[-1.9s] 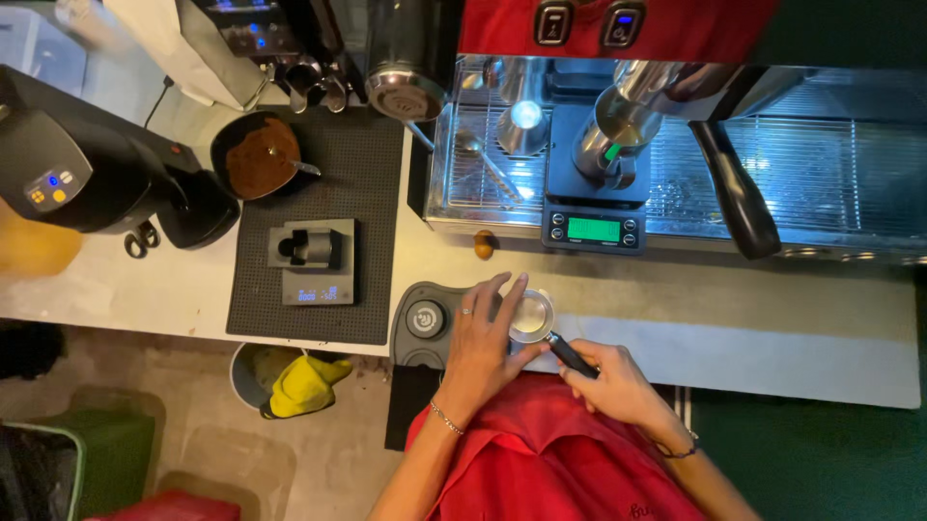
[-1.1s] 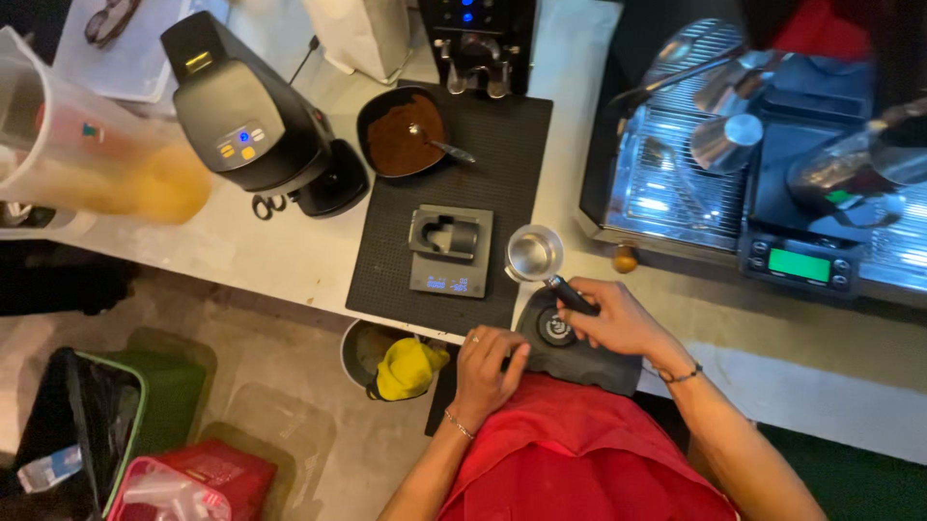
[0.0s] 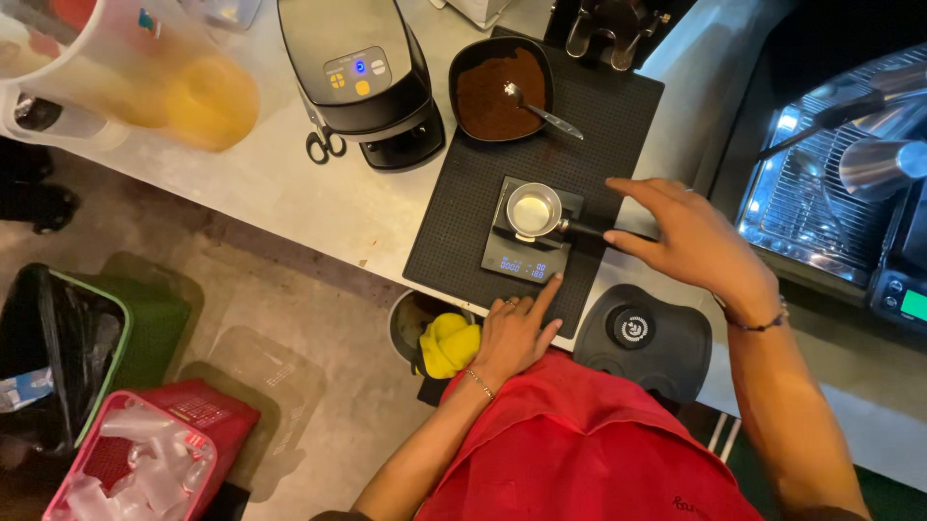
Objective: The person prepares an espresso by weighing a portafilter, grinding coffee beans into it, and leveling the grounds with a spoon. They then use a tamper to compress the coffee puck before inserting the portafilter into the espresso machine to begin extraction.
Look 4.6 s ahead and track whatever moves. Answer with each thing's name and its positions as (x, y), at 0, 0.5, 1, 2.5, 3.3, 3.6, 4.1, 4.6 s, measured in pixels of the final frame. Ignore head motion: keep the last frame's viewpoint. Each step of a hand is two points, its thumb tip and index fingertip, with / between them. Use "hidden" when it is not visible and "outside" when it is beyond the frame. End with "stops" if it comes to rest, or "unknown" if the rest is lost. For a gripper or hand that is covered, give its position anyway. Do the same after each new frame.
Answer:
steel portafilter with black handle: (562, 224) (564, 222) (564, 223) (603, 193) (611, 93) (582, 97) (584, 100) (600, 71)
left hand: (560, 318)/(560, 277) (551, 327)/(554, 304) (552, 327)/(552, 303) (641, 176)/(643, 104) (535, 271)/(535, 268) (537, 285)/(533, 281) (535, 287)/(531, 281) (527, 300)/(521, 290)
right hand: (610, 236)/(608, 187) (625, 249)/(626, 236) (630, 240)/(629, 223) (598, 233)/(600, 240) (596, 129)/(601, 148) (570, 129)/(588, 125) (570, 139)/(564, 165) (584, 103)/(581, 128)

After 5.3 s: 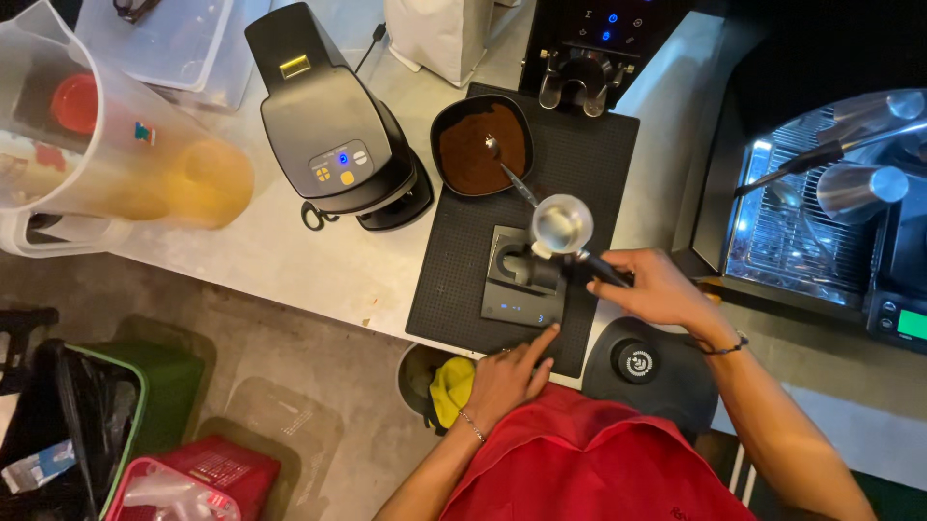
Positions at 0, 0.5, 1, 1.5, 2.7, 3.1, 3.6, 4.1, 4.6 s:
steel portafilter with black handle: (581, 253) (569, 265) (567, 264) (558, 265) (554, 278) (554, 278) (553, 277) stops
left hand: (550, 361)/(558, 330) (551, 365)/(555, 323) (526, 363)/(515, 319) (528, 365)/(525, 324) (550, 372)/(553, 334) (557, 371)/(555, 326) (460, 317)/(469, 325) (453, 310)/(467, 318) (455, 311)/(468, 317)
right hand: (594, 293)/(596, 290) (590, 295)/(592, 293) (593, 294)/(585, 285) (586, 294)/(589, 285) (606, 289)/(597, 248) (622, 295)/(614, 258) (582, 299)/(579, 256) (581, 308)/(574, 264) (571, 311)/(580, 297)

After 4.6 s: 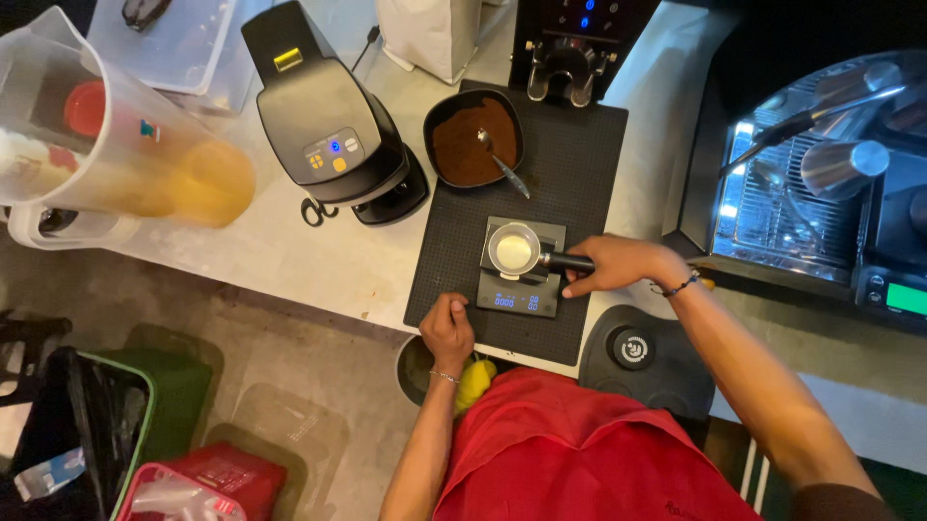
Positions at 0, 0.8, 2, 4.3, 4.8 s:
steel portafilter with black handle: (543, 258) (565, 129) (558, 106) (834, 195) (834, 195)
right hand: (566, 296)/(575, 283) (556, 164)/(557, 175) (550, 125)/(545, 140) unknown

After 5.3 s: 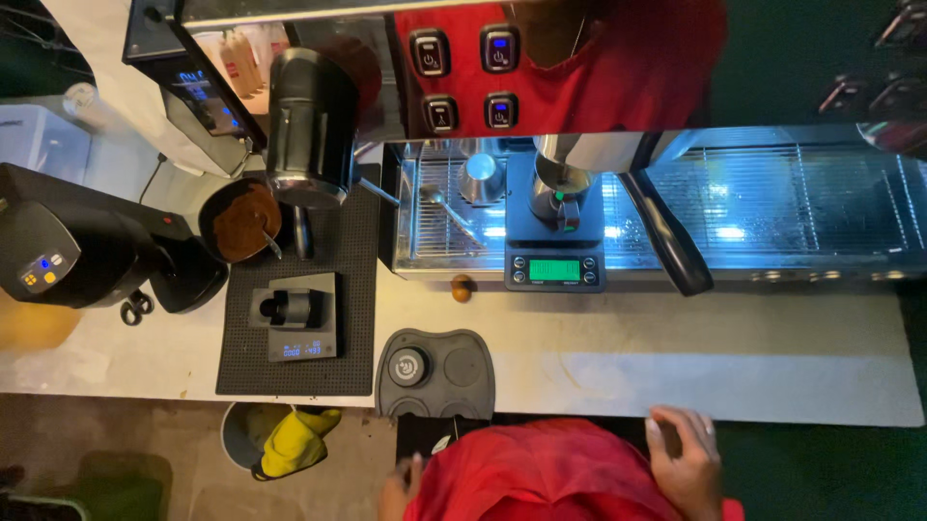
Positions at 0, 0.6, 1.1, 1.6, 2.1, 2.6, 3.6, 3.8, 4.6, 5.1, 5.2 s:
left hand: (417, 443)/(429, 458) (503, 382)/(493, 375) (504, 379)/(491, 386) stops
right hand: (647, 425)/(650, 413) (608, 379)/(622, 368) (609, 377)/(620, 365) (607, 373)/(617, 373) stops

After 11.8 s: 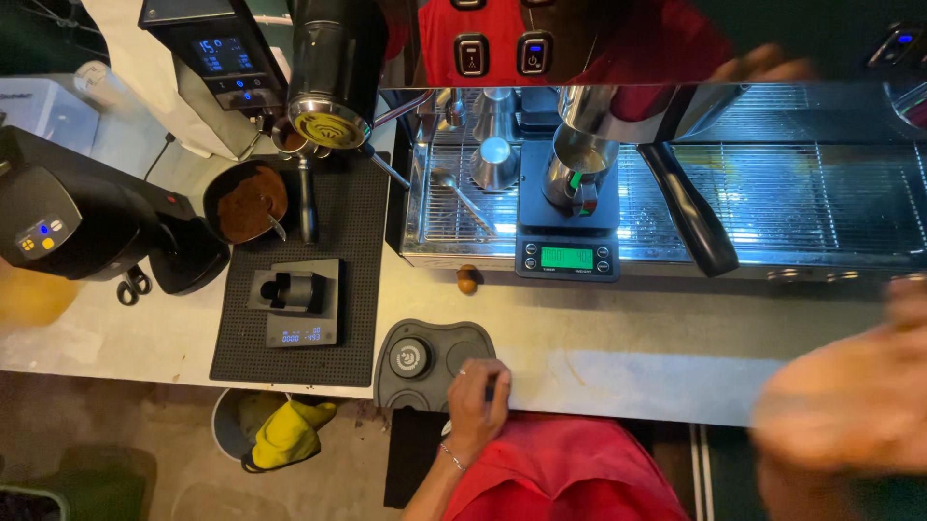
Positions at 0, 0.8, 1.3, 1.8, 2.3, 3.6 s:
second portafilter with long black handle: (669, 179) (669, 179) (665, 183) (603, 160) (603, 160) hidden
left hand: (504, 373)/(505, 376) (573, 433)/(577, 428) (507, 404)/(516, 402) (436, 390)/(456, 329) (311, 428)/(329, 340) (231, 352)/(248, 352)
right hand: (886, 425)/(887, 367) (734, 236)/(656, 216) (676, 185)/(658, 203) (635, 269)/(586, 241) (336, 268)/(338, 249) (284, 184)/(283, 200)

